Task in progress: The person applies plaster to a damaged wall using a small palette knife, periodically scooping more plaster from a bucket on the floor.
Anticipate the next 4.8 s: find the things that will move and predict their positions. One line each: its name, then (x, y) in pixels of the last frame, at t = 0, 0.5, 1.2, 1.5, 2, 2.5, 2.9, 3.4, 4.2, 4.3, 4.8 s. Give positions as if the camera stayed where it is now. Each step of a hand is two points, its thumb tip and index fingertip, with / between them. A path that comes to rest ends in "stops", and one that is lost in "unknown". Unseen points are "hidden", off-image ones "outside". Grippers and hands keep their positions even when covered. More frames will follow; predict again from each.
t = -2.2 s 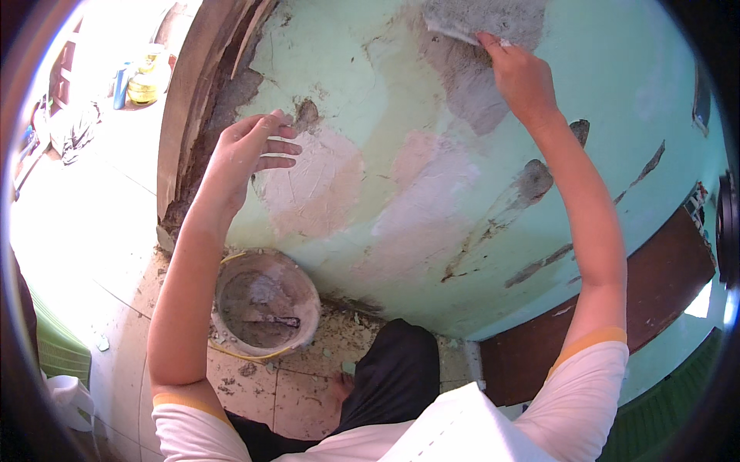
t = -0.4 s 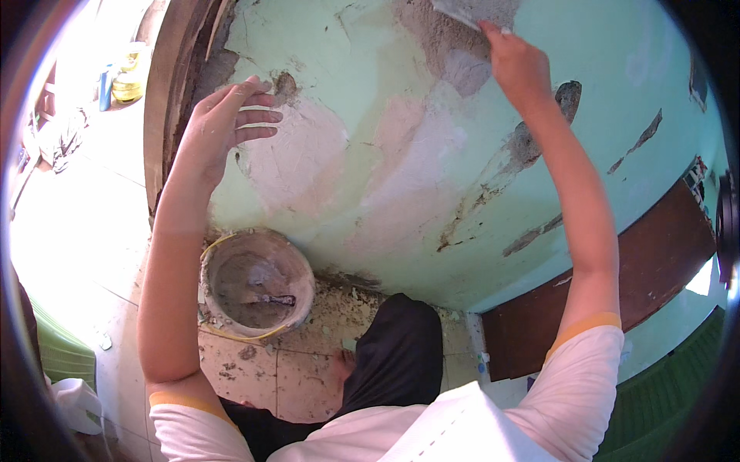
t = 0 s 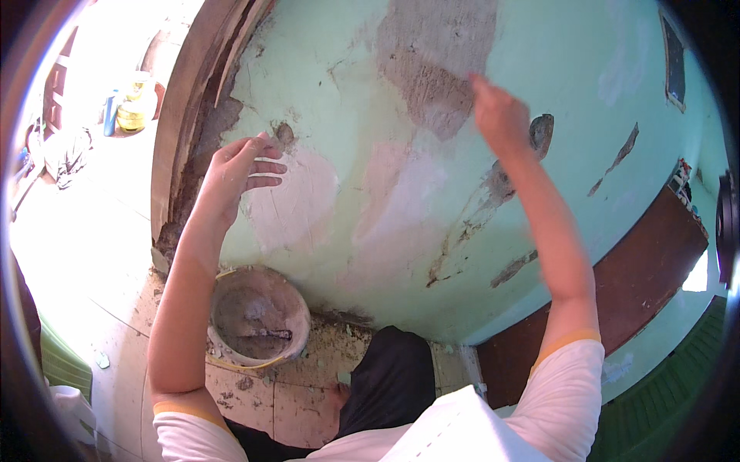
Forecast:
flat rectangular plaster scraper: (446, 68) (447, 45) (446, 13) (410, 56) (412, 81) (414, 106) (416, 127) (424, 110) (415, 133) (418, 128) (408, 117)
right hand: (481, 95)/(471, 79) outside (472, 35)/(458, 19) (448, 72)/(430, 60) (460, 38)/(448, 30) (472, 53)/(456, 37) (456, 133)/(437, 115) (456, 134)/(441, 112) (444, 168)/(435, 145) (446, 162)/(439, 140) (441, 147)/(434, 131)

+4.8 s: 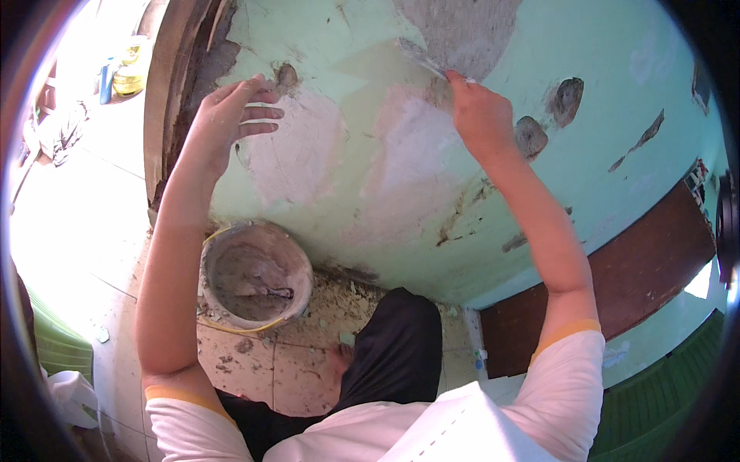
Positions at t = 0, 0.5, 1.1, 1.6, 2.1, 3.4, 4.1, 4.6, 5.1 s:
flat rectangular plaster scraper: (425, 59) (425, 30) (435, 48) (385, 176) (298, 256) (238, 269) (234, 264) (211, 256) (193, 266)
small dark-handled palette knife: (268, 291) (268, 291) (268, 291) (268, 291) (268, 291) (272, 248) (286, 251) (262, 273) (262, 267)
left hand: (257, 77)/(266, 85) (250, 78)/(261, 86) (246, 80)/(258, 86) (275, 93)/(270, 102) (263, 297)/(258, 303) (226, 274)/(232, 281) (221, 260)/(223, 277) (193, 254)/(196, 269) (168, 266)/(175, 278)
right hand: (461, 94)/(453, 76) (471, 52)/(450, 30) (480, 61)/(462, 41) (395, 177)/(391, 171) (304, 246)/(293, 243) (292, 267)/(278, 255) (295, 256)/(293, 253) (275, 276)/(277, 275) (269, 272)/(274, 269)

